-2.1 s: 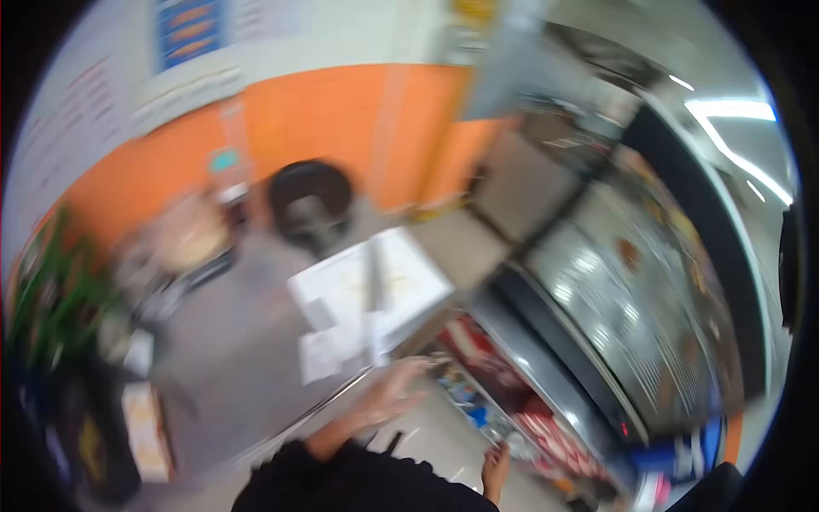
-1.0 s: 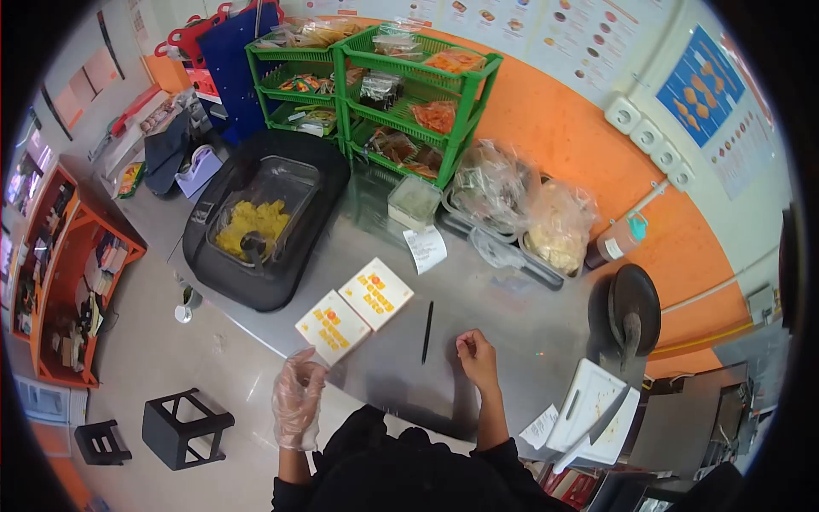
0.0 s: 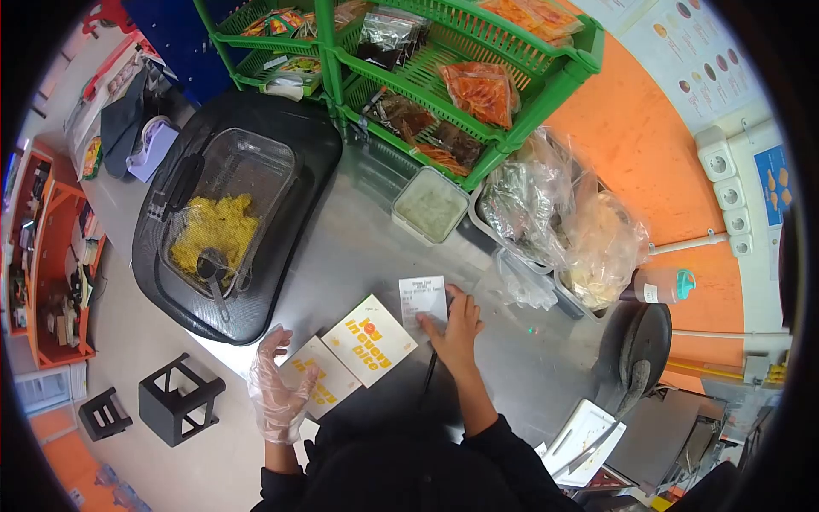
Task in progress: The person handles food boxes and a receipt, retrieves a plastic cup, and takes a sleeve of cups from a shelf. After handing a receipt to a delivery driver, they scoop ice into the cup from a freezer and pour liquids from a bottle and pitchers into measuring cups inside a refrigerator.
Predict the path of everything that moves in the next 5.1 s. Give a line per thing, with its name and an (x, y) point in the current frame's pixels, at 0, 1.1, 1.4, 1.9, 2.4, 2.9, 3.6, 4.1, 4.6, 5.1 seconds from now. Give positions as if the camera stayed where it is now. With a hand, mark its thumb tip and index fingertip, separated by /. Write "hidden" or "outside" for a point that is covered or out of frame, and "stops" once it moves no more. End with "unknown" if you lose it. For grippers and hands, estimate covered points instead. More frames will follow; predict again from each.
white food box with yellow lettering: (320, 378) (318, 386) (333, 400) (317, 417) stops
white food box with yellow lettering: (369, 339) (367, 336) (365, 344) (351, 355) stops
left hand: (318, 365)/(282, 332) (344, 426)/(292, 400) (355, 446)/(290, 415) outside outside outside outside outside outside outside
right hand: (421, 319)/(449, 288) (378, 389)/(382, 367) (374, 403)/(378, 382) outside outside outside outside outside outside outside

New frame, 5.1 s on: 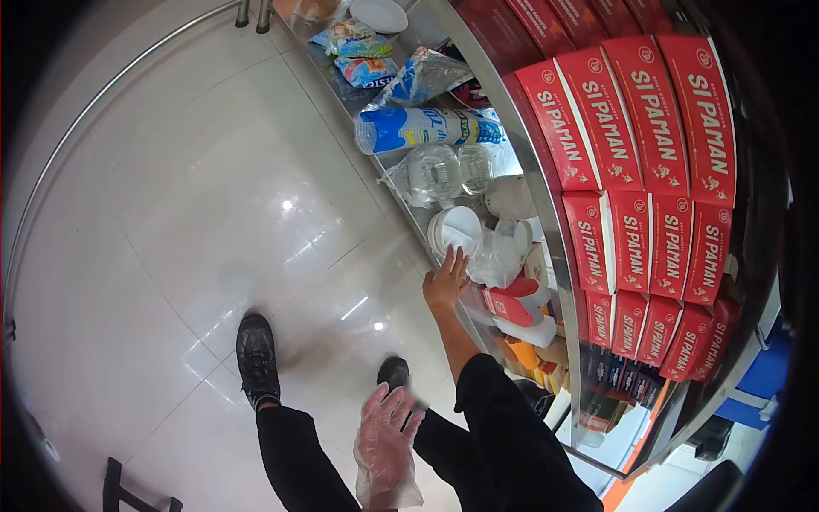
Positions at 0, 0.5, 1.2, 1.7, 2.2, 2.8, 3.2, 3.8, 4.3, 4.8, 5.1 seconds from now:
left hand: (373, 410)/(385, 389) (324, 400)/(340, 369) (233, 317)/(258, 288) (244, 355)/(269, 319) unknown
right hand: (434, 272)/(454, 246) (410, 289)/(411, 276) (378, 135)/(405, 110) (461, 174)/(484, 114) unknown

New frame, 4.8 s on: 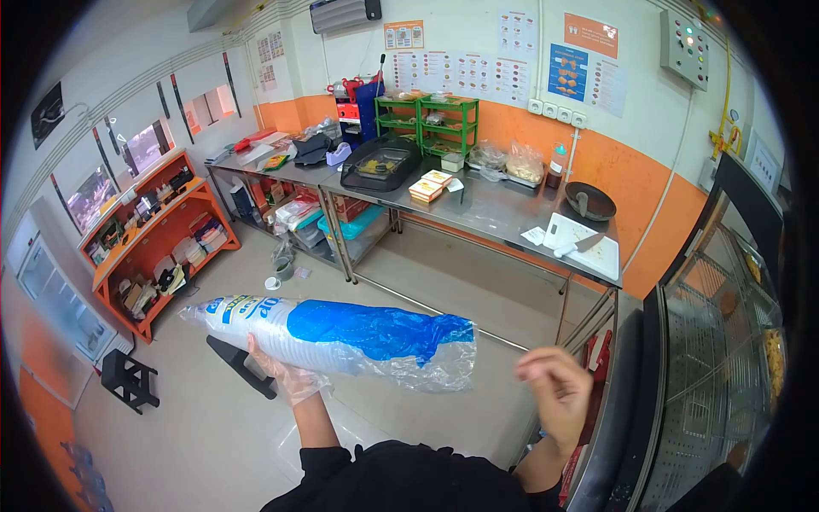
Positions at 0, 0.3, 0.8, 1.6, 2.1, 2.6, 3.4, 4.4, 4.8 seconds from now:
blue and clear sleeve of plastic cups: (330, 335) (326, 336) (393, 362) (456, 369) (477, 416) (484, 450) (540, 459) hidden hidden
clear plastic cup: hidden hidden hidden hidden (479, 478) (431, 474) hidden (483, 289) (480, 219)
left hand: (249, 337)/(263, 308) (257, 338)/(274, 308) (376, 350)/(396, 343) (415, 343)/(435, 342) (479, 363)/(492, 377) (477, 453)/(484, 442) (534, 459)/(549, 450) (416, 221)/(448, 217) (392, 196)/(422, 186)
right hand: (534, 362)/(528, 363) (444, 389)/(436, 383) (438, 417)/(445, 407) (474, 406)/(485, 407) (487, 480)/(538, 469) (444, 467)/(443, 465) (519, 458)/(527, 460) (471, 263)/(482, 272) (452, 204)/(458, 206)

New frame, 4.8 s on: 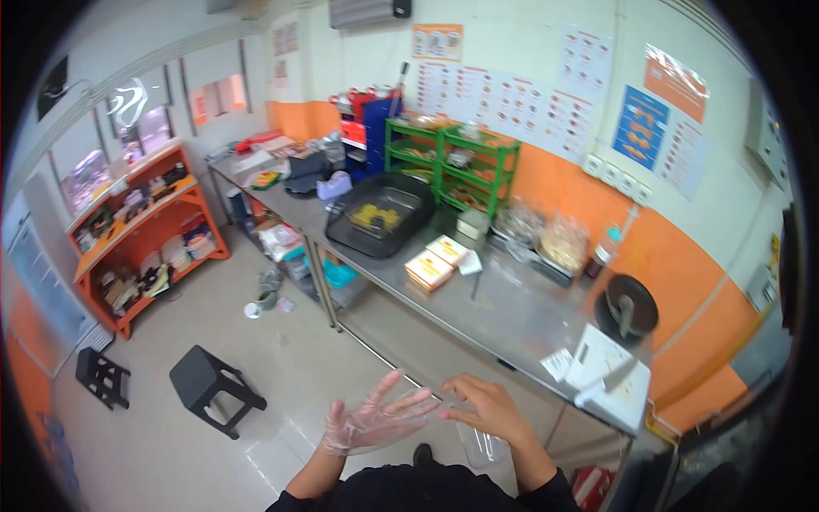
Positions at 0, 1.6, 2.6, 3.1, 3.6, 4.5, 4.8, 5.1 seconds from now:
clear plastic cup: (482, 442) (365, 205) (418, 191) (421, 192) (446, 187) (480, 223) (480, 228) (475, 223)
left hand: (333, 397)/(397, 373) (309, 208)/(330, 210) (362, 170)/(385, 184) (353, 206)/(362, 213) (405, 199)/(416, 184) (392, 164)/(383, 161) (415, 175)/(410, 171) (410, 169)/(408, 171)
right hand: (443, 404)/(454, 401) (336, 206)/(343, 201) (401, 178)/(402, 175) (419, 175)/(419, 179) (449, 171)/(447, 175) (492, 206)/(493, 210) (489, 214)/(490, 216) (486, 209)/(487, 210)

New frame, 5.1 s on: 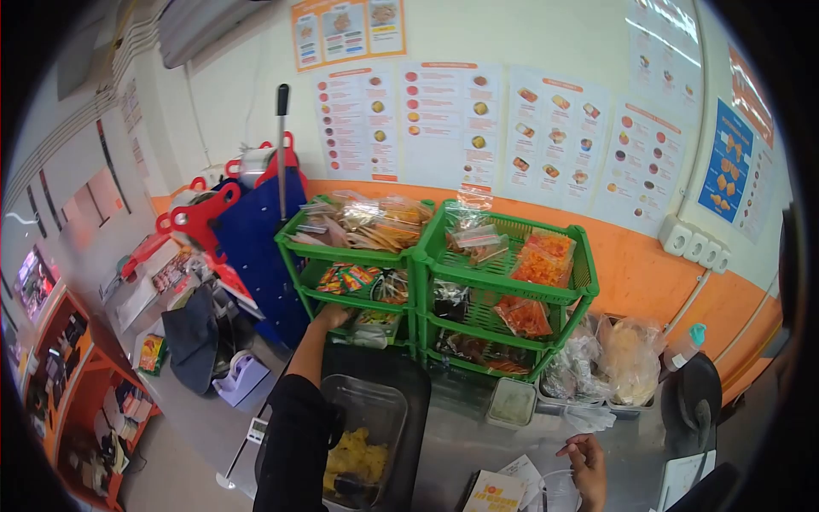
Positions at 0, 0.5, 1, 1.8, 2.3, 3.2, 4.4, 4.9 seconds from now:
clear plastic cup: (559, 492) outside hidden hidden hidden (39, 365) (42, 357) (53, 365)
left hand: (354, 307)/(349, 304) outside unknown
right hand: (570, 446)/(570, 444) outside unknown

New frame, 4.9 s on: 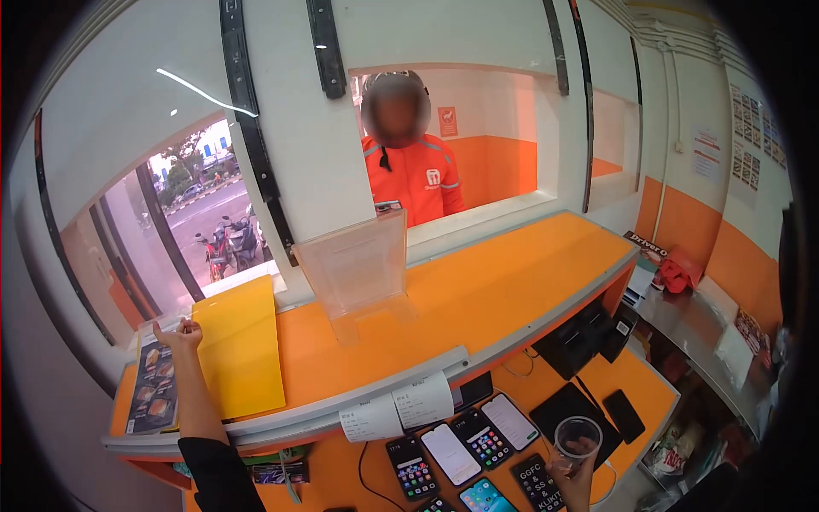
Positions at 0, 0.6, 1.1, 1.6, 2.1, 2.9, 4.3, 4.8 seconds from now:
clear plastic cup: (576, 443) (578, 433) (554, 414) (540, 433) (542, 446) (455, 492) (474, 477) (468, 474)
printed order receipt: (424, 399) (424, 399) (424, 399) (424, 399) (424, 399) (424, 399) (536, 264) (504, 254)
left hand: (155, 321)/(181, 322) (143, 301)/(168, 288) (122, 246)/(148, 244) (108, 215)/(133, 213) (117, 244)/(140, 236) (350, 507)/(331, 446) (504, 478)/(461, 454) (496, 476)/(459, 452)
right hand: (559, 462)/(581, 439) (555, 458)/(585, 432) (529, 449)/(560, 422) (523, 450)/(542, 432) (520, 478)/(555, 442) outside/(457, 482) (531, 252)/(535, 243) (519, 244)/(539, 232)

